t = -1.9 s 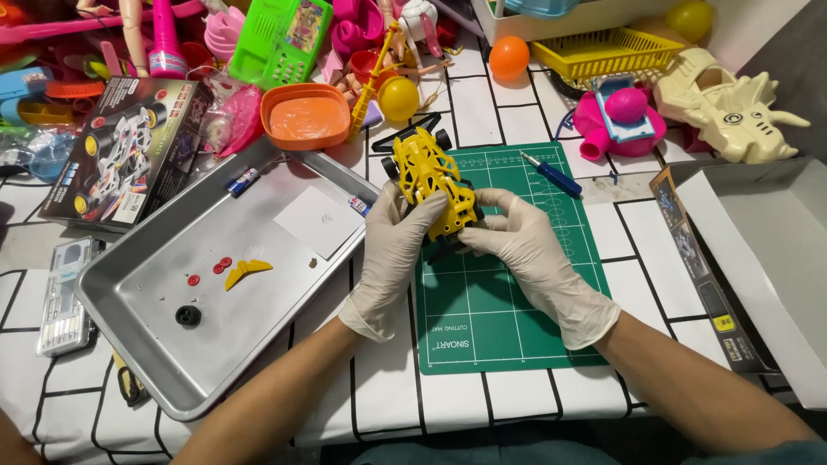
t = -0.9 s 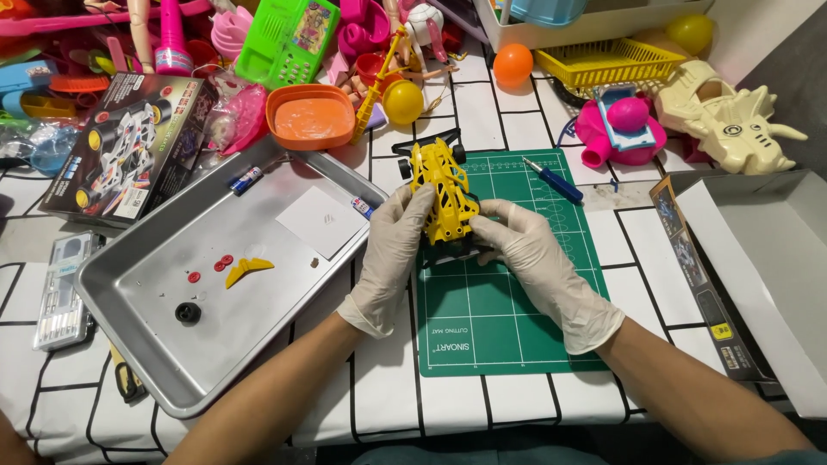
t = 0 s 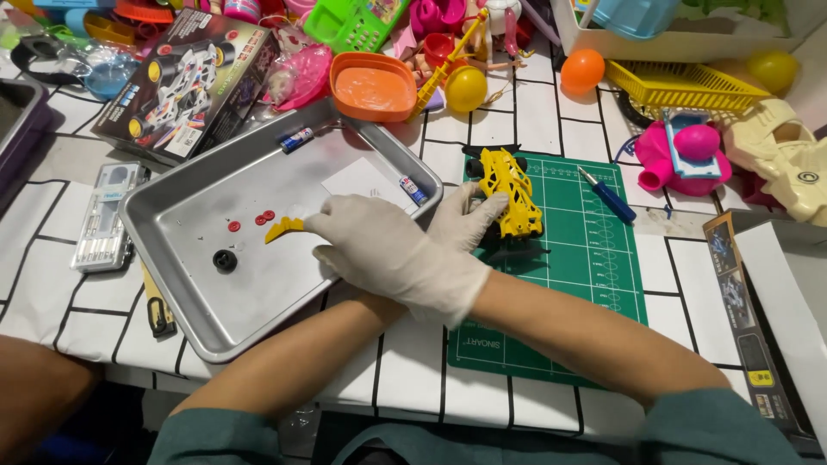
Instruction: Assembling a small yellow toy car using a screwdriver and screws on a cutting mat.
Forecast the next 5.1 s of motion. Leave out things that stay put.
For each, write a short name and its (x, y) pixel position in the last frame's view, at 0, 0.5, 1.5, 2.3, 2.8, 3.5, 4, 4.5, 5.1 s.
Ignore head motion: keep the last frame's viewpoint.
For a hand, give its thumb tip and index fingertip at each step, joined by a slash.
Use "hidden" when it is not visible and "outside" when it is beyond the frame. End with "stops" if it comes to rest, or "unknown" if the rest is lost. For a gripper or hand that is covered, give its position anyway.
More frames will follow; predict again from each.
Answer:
yellow toy car: (508, 198) (505, 197) (515, 200) (520, 205) stops
yellow plastic spoiler: (287, 227) (281, 234) (525, 232) (524, 235) (524, 234) (520, 237) (517, 241) stops
left hand: (518, 194)/(502, 189) (492, 193)/(480, 191) (536, 203)/(516, 188) (534, 205)/(520, 192) (533, 207)/(521, 193) (531, 207)/(517, 193) (530, 208)/(514, 194) (545, 227)/(524, 199) (547, 228)/(526, 200)
right hand: (319, 253)/(315, 229) (297, 231)/(293, 224) (545, 230)/(544, 227) (550, 232)/(551, 231) (550, 229)/(550, 228) (544, 237)/(548, 236) (541, 241)/(541, 240) (536, 246)/(539, 239) (535, 241)/(543, 246)

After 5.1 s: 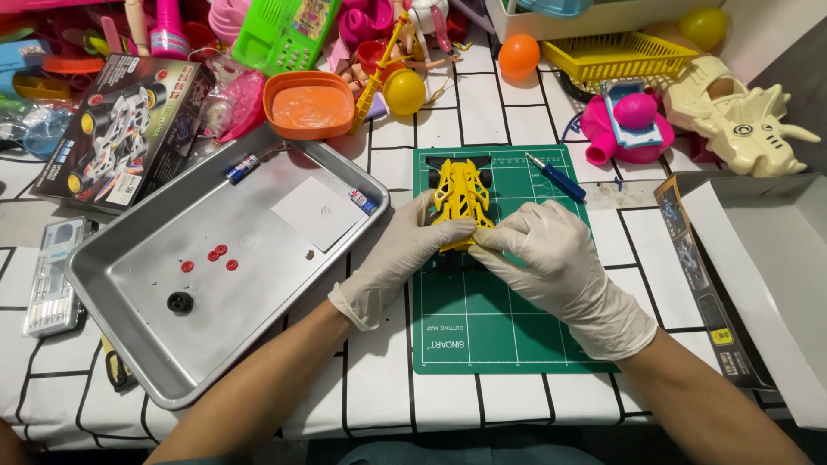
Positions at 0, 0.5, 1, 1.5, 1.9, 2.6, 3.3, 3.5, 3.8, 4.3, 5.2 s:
yellow toy car: (460, 204) (460, 205) (463, 207) (466, 205) (466, 208) (475, 225) (475, 217) (473, 215) stops
yellow plastic spoiler: (459, 243) (456, 246) (457, 247) (459, 242) (472, 236) (477, 250) (481, 245) (479, 242) (474, 241) (475, 238) (480, 233)
left hand: (482, 224)/(465, 197) (482, 228)/(464, 205) (483, 236)/(469, 207) (487, 226)/(474, 202) (471, 207)/(467, 197) (470, 231)/(443, 211) (463, 252)/(465, 238) (453, 248)/(459, 235) (457, 244)/(461, 235) (459, 244)/(463, 231) (466, 234)/(456, 212)
right hand: (473, 238)/(482, 242) (472, 242)/(482, 248) (472, 242)/(484, 247) (472, 242)/(484, 242) (499, 204)/(502, 187) (497, 229)/(489, 216) (491, 229)/(487, 213) (482, 250)/(481, 232) (484, 243)/(482, 234) (484, 238)/(481, 234) (496, 221)/(493, 208)

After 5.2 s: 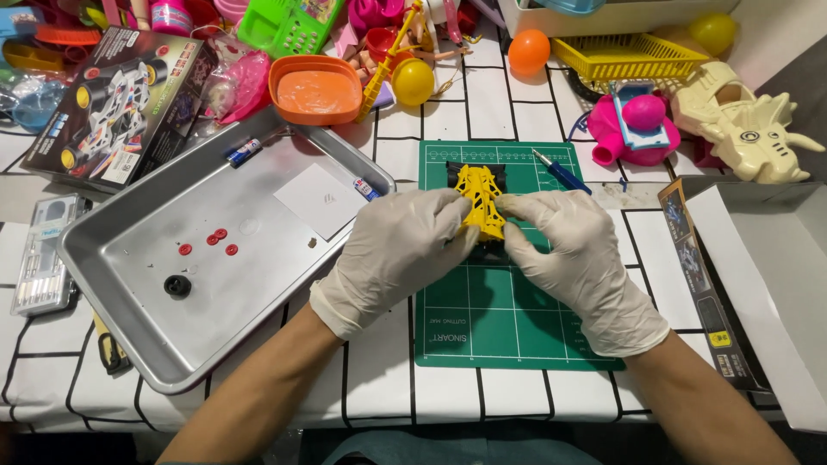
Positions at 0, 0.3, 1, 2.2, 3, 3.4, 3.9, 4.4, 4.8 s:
yellow toy car: (479, 208) (465, 201) (465, 201) (465, 201) (465, 201) (465, 201) (473, 177) (471, 181) (473, 190)
yellow plastic spoiler: (483, 230) (483, 231) (483, 231) (483, 231) (483, 231) (483, 231) (485, 198) (485, 203) (485, 211)
small red roller: (185, 249) (185, 249) (188, 246) (484, 238) (498, 240) (514, 230) (503, 224) (498, 229) (498, 238)
left hand: (472, 230)/(464, 208) (375, 208)/(376, 196) (182, 257)/(176, 255) (478, 240)/(480, 199) (473, 242)/(478, 199) (470, 243)/(472, 176) (473, 245)/(471, 181) (470, 246)/(472, 184) (471, 247)/(475, 193)
right hand: (503, 219)/(501, 206) (505, 217)/(504, 209) (504, 214)/(497, 206) (496, 246)/(506, 228) (493, 240)/(496, 220) (512, 236)/(509, 222) (501, 230)/(502, 216) (498, 231)/(493, 221) (501, 239)/(508, 222)

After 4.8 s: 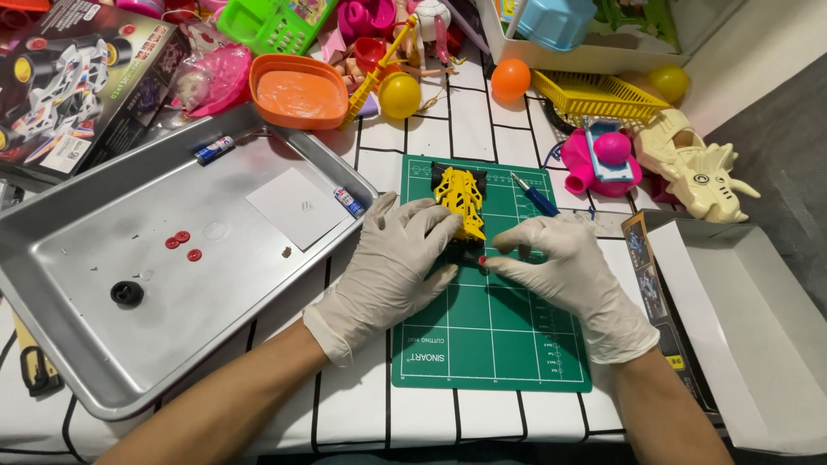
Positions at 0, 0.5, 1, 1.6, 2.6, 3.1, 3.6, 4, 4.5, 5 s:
small red roller: (482, 260) (494, 275) stops
small red roller: (194, 254) (194, 254) (198, 256) (444, 253) (431, 250) (423, 254) (421, 259) (424, 267) stops
left hand: (454, 267)/(463, 213) (172, 237)/(185, 237) (194, 264)/(192, 253) (442, 257)/(451, 240) (413, 241)/(409, 214) (417, 238)/(416, 223) (418, 236)/(422, 234) (406, 248)/(415, 220) (399, 259)/(407, 229) (188, 237)/(188, 226)
right hand: (484, 260)/(492, 244) (507, 234)/(510, 226) (505, 236)/(508, 230) (458, 260)/(469, 243) (436, 248)/(429, 223) (430, 250)/(421, 229) (428, 254)/(414, 233) (423, 264)/(413, 241) (463, 250)/(462, 228) (483, 239)/(484, 219)

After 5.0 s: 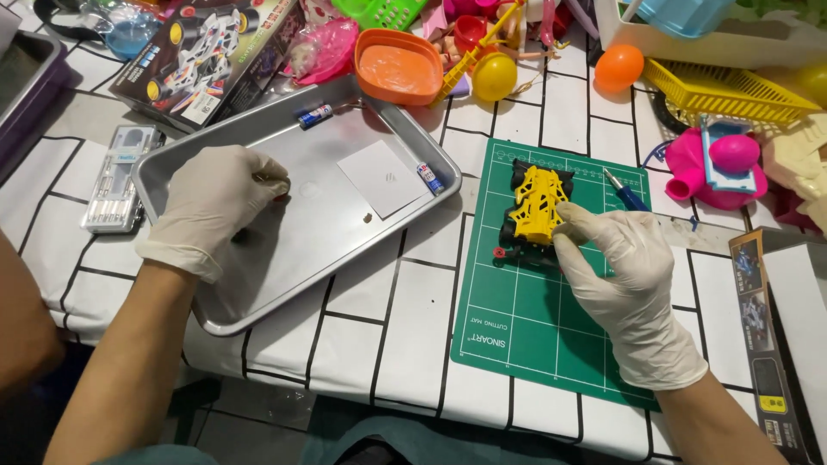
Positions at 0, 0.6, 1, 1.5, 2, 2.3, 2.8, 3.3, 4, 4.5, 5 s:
small red roller: (283, 196) (393, 204) (576, 218) (580, 225) (588, 225) (596, 217) (606, 180) (580, 190) stops
small red roller: (275, 199) (275, 199) (275, 199) (275, 199) (275, 199) (275, 199) (275, 199) (275, 199) (275, 199) (275, 199) (364, 208)
left hand: (283, 191)/(284, 181) (383, 199)/(397, 184) (568, 214)/(582, 188) (574, 222)/(584, 200) (585, 224)/(592, 203) (576, 213)/(589, 185) (563, 255)/(565, 216) (557, 257)/(558, 232) (552, 259)/(555, 239) (554, 258)/(564, 236) (271, 203)/(274, 186)
right hand: (562, 229)/(568, 208) (601, 210)/(606, 189) (587, 224)/(616, 202) (577, 221)/(600, 205) (587, 223)/(607, 201) (595, 213)/(617, 189) (602, 182)/(622, 142) (573, 197)/(588, 153) (572, 202)/(583, 157) (599, 194)/(601, 158) (602, 186)/(601, 162)

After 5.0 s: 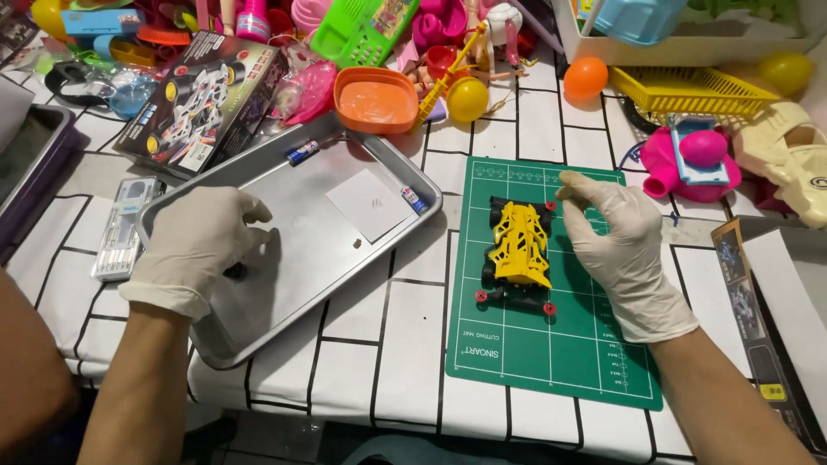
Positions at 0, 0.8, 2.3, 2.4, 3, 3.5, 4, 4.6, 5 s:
small red roller: (349, 239) (533, 238) (490, 194) stops
left hand: (262, 240)/(265, 224) (523, 248)/(534, 233) (483, 164)/(475, 151) (486, 163)/(479, 153) (485, 163)/(474, 159) (475, 151)/(472, 159) (476, 154)/(474, 163) stops
right hand: (570, 195)/(565, 173) (578, 185)/(580, 167) (491, 199)/(471, 158) (491, 202)/(470, 164) (487, 202)/(474, 192) (493, 203)/(483, 194) (496, 198)/(480, 189) stops

